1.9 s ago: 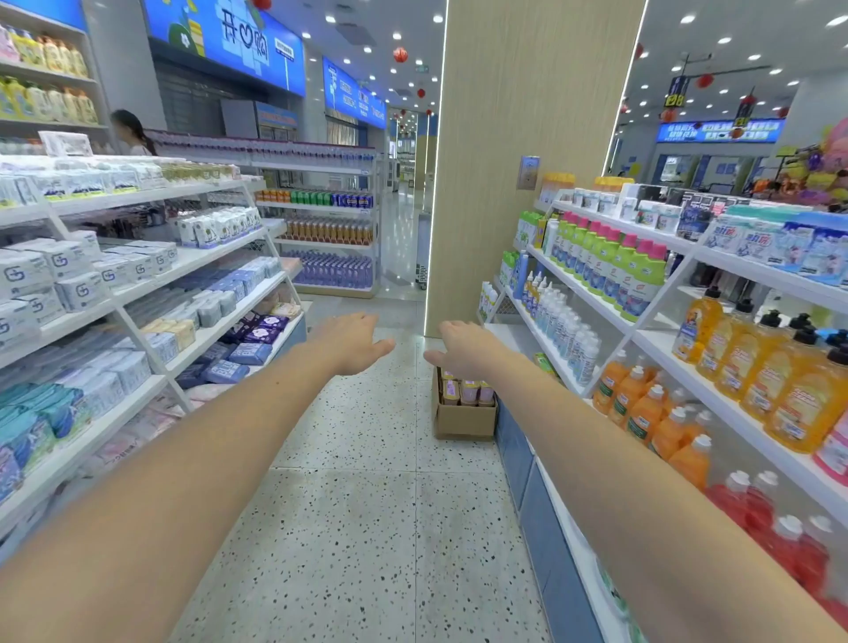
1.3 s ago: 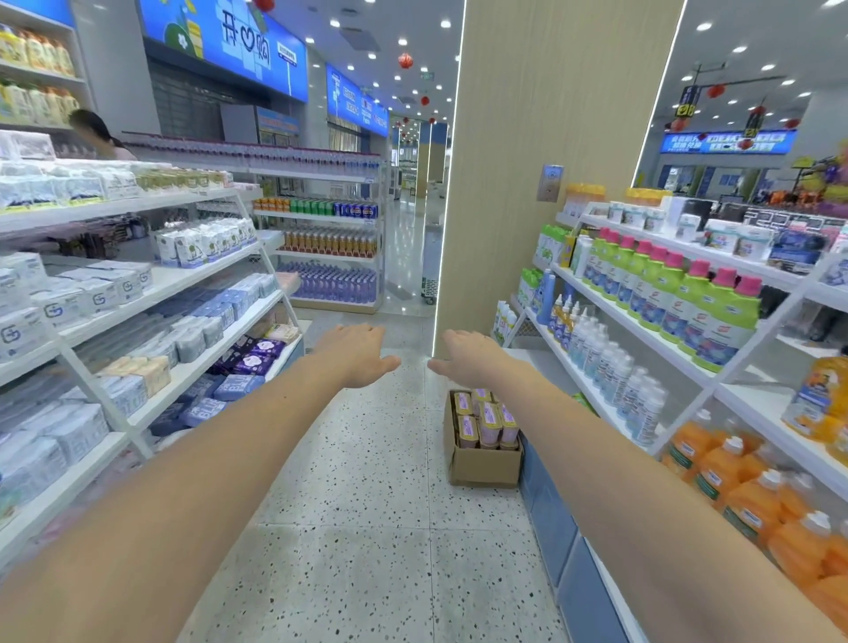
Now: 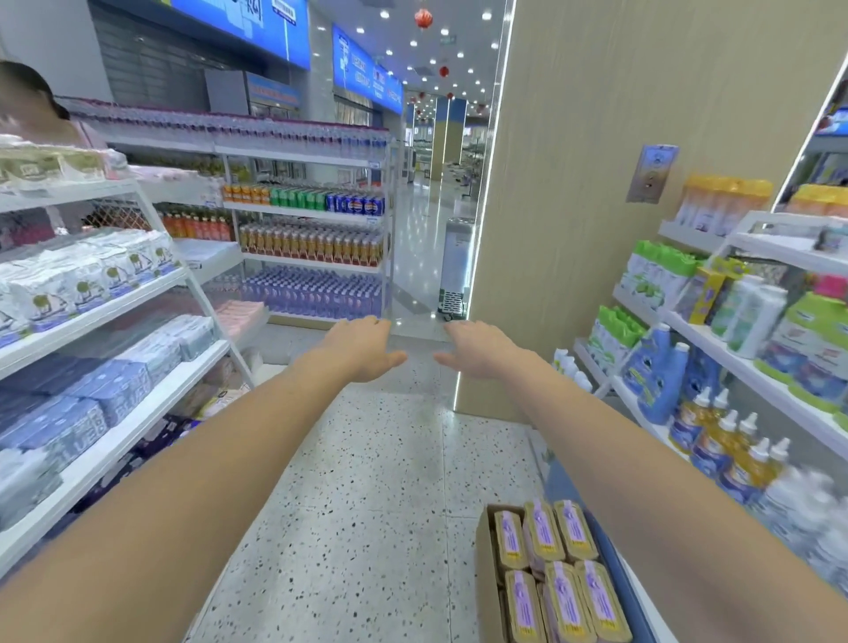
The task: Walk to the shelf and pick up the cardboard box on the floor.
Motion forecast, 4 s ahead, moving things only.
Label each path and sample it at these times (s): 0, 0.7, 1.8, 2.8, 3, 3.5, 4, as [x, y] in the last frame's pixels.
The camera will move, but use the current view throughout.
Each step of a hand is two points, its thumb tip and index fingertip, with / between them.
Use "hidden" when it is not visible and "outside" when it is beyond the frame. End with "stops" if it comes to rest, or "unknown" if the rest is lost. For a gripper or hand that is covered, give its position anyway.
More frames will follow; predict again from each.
left hand: [405, 346]/[386, 316] [486, 269]/[483, 257] [642, 279]/[666, 268] [591, 429]/[605, 423] [566, 463]/[577, 455] [535, 513]/[531, 517] [539, 510]/[535, 513]
right hand: [434, 350]/[446, 322] [519, 282]/[536, 277] [671, 307]/[709, 306] [621, 490]/[646, 506] [598, 537]/[619, 556] [578, 629]/outside [581, 631]/[567, 637]

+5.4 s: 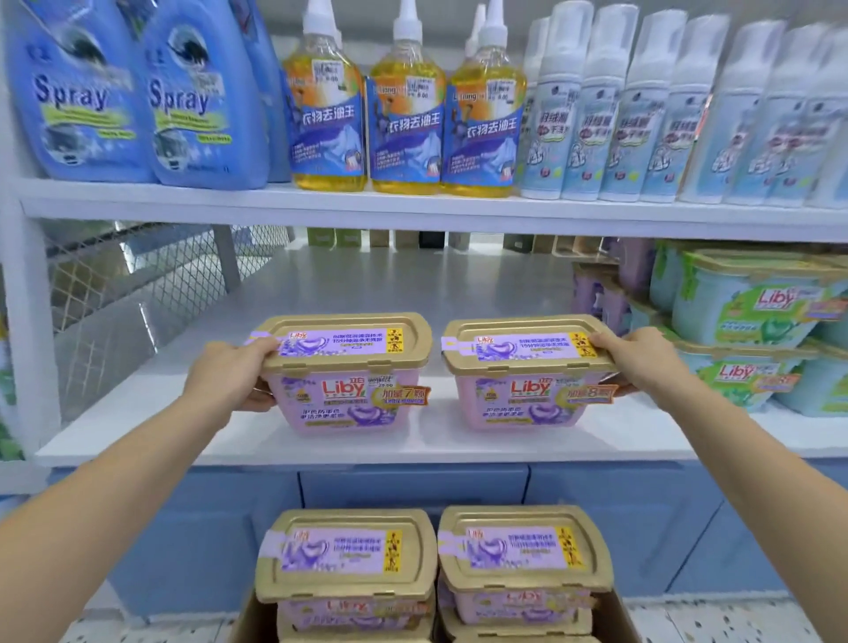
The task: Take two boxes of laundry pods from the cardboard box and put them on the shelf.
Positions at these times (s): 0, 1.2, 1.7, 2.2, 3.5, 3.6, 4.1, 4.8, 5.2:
purple laundry pod tub with gold lid: [342, 370] [351, 394] [351, 394] [351, 394] [351, 394] [351, 394] [351, 394] [351, 394] [356, 388]
purple laundry pod tub with gold lid: [527, 370] [505, 391] stops
purple laundry pod tub with gold lid: [347, 563] [347, 563] [347, 563] [346, 565] [318, 327] [324, 317] [351, 295] stops
purple laundry pod tub with gold lid: [523, 558] [523, 558] [522, 563] [521, 565] [571, 326] [566, 304] [527, 292] [527, 301] [525, 303]
left hand: [282, 340]/[280, 365] [284, 406]/[285, 404] [306, 625]/[270, 570] [340, 617]/[320, 581] [313, 345]/[283, 331] [318, 331]/[287, 314] [344, 302]/[312, 293] [350, 326]/[320, 305] [350, 416]/[315, 395]
right hand: [581, 335]/[592, 366] [587, 392]/[593, 386] [580, 582]/[598, 544] [537, 607]/[545, 559] [596, 320]/[621, 317] [589, 294]/[607, 289] [554, 291]/[563, 288] [550, 310]/[565, 295] [522, 409]/[559, 382]

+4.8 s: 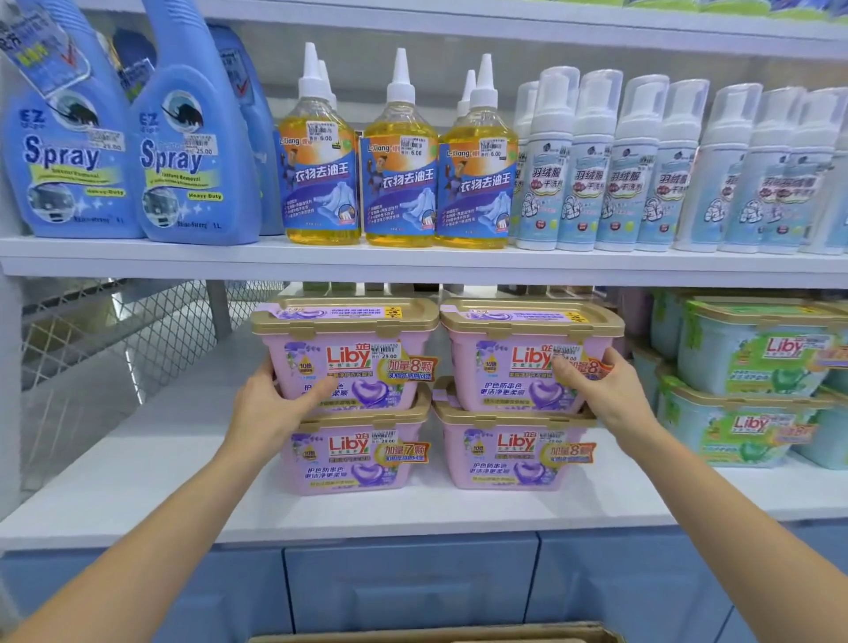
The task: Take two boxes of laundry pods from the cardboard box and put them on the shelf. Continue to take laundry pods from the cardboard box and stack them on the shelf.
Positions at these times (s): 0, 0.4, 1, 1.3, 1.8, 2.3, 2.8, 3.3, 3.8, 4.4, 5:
purple laundry pod tub with gold lid: [350, 453] [348, 450] [385, 422] [430, 387] [451, 369] [451, 365] stops
purple laundry pod tub with gold lid: [513, 448] [515, 449] [532, 420] [555, 387] [566, 371] stops
purple laundry pod tub with gold lid: [347, 354] [343, 353] [378, 339] [429, 318] [454, 303] [457, 301] [462, 307] stops
purple laundry pod tub with gold lid: [529, 354] [527, 355] [542, 341] [567, 320] [580, 305] [580, 304] [582, 313] stops
left hand: [342, 383]/[311, 361] [342, 481]/[304, 456] [377, 441]/[341, 439] [418, 407]/[383, 399] [440, 386]/[408, 380] [441, 385]/[413, 385] [429, 430]/[395, 399] [330, 602]/[294, 515] outside outside outside
right hand: [553, 363]/[567, 346] [528, 470]/[566, 437] [533, 437]/[563, 412] [554, 406]/[581, 392] [565, 388]/[586, 365] [567, 385]/[597, 368] [568, 424]/[593, 406] [560, 577]/[582, 508] outside outside outside

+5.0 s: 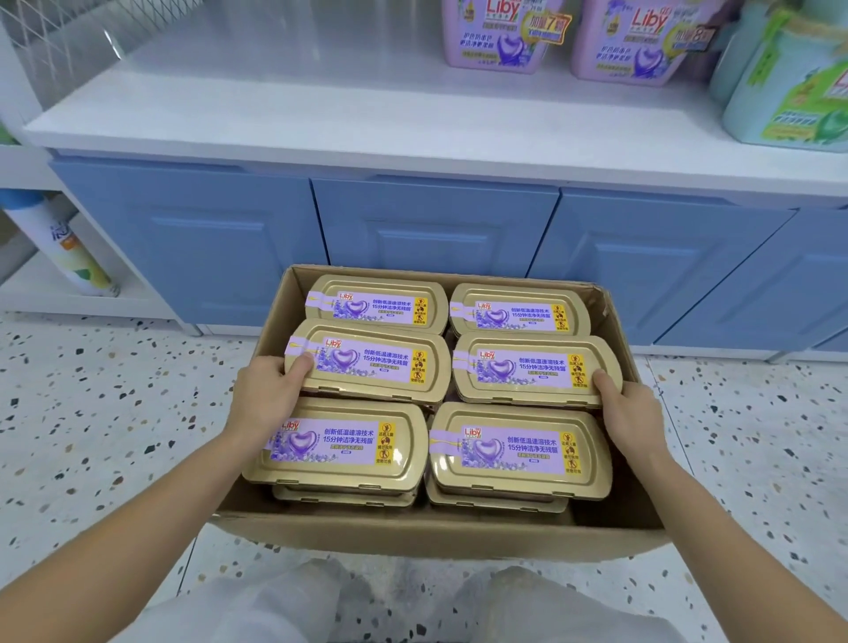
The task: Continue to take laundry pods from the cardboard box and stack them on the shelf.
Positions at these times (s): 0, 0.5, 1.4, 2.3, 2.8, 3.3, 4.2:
purple laundry pod tub with gold lid: [368, 361] [354, 228] [360, 37] [371, 39] stops
purple laundry pod tub with gold lid: [535, 369] [587, 221] [571, 75] [574, 57] stops
purple laundry pod tub with gold lid: [376, 304] [376, 304] [376, 304] [376, 304] [376, 313] [376, 316] [352, 224]
purple laundry pod tub with gold lid: [519, 312] [519, 312] [519, 312] [519, 312] [518, 323] [518, 323] [568, 234]
left hand: [307, 348]/[296, 391] [266, 203]/[280, 243] outside/[288, 55] [290, 148]/[281, 140] [325, 312]/[312, 311] [325, 312]/[339, 322] [260, 195]/[280, 250]
right hand: [601, 365]/[596, 401] [671, 193]/[661, 243] [670, 13]/[660, 69] [642, 191]/[633, 191] [573, 330]/[581, 339] [569, 328]/[551, 342] [659, 214]/[632, 262]

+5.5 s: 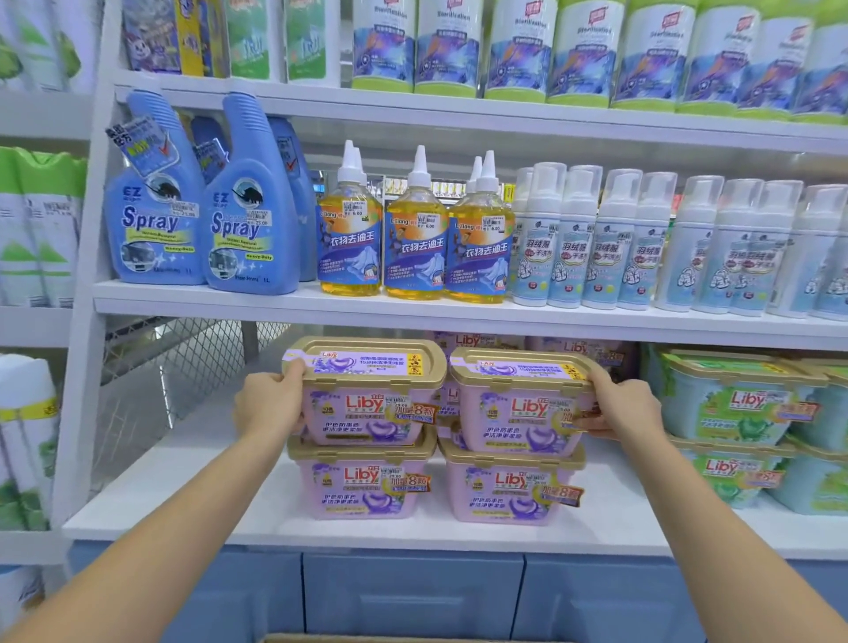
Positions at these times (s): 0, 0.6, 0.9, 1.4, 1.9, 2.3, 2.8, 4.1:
purple laundry pod tub with gold lid: [362, 479] [362, 479] [362, 479] [362, 479] [360, 479] [340, 466] [244, 433] [247, 389]
purple laundry pod tub with gold lid: [509, 483] [509, 483] [509, 483] [509, 483] [511, 483] [482, 474] [370, 437] [348, 393]
purple laundry pod tub with gold lid: [364, 388] [368, 391] [367, 391] [363, 396] [360, 393] [343, 385] [241, 362] [246, 329]
purple laundry pod tub with gold lid: [522, 399] [527, 403] [527, 401] [522, 405] [524, 403] [493, 397] [375, 370] [348, 343]
left hand: [295, 354]/[303, 396] [348, 408]/[315, 380] [345, 417]/[314, 379] [343, 437]/[300, 391] [349, 498]/[318, 488] [325, 482]/[296, 476] [237, 456]/[224, 441] [239, 408]/[225, 401]
right hand: [580, 356]/[583, 399] [546, 412]/[572, 396] [531, 426]/[576, 388] [540, 447]/[588, 408] [524, 501]/[541, 499] [499, 493]/[513, 486] [395, 457]/[415, 456] [373, 411]/[387, 405]

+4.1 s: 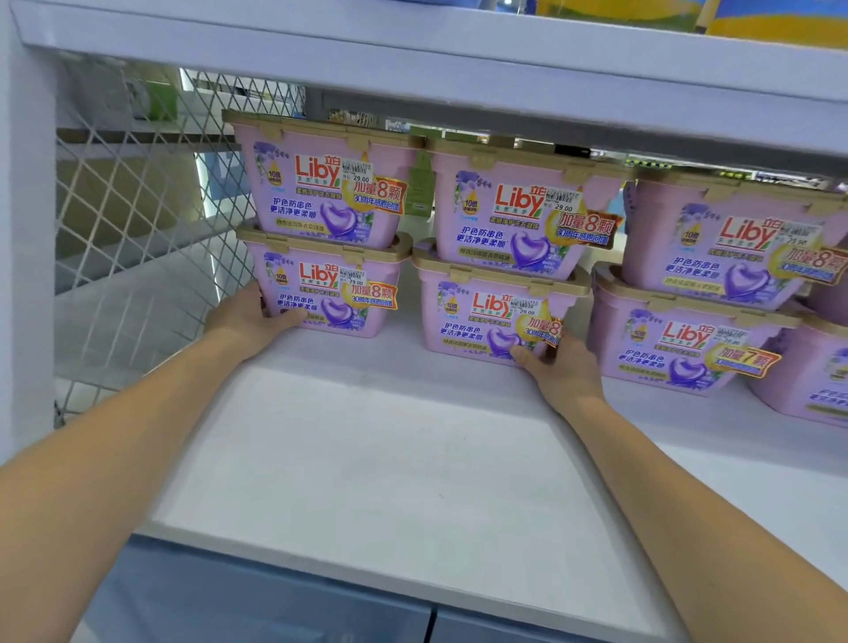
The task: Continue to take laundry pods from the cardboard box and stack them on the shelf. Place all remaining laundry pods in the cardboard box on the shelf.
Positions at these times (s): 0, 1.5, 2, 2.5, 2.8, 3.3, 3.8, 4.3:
purple laundry pod tub with gold lid: [496, 308] [466, 297] stops
left hand: [306, 310]/[285, 298] outside unknown

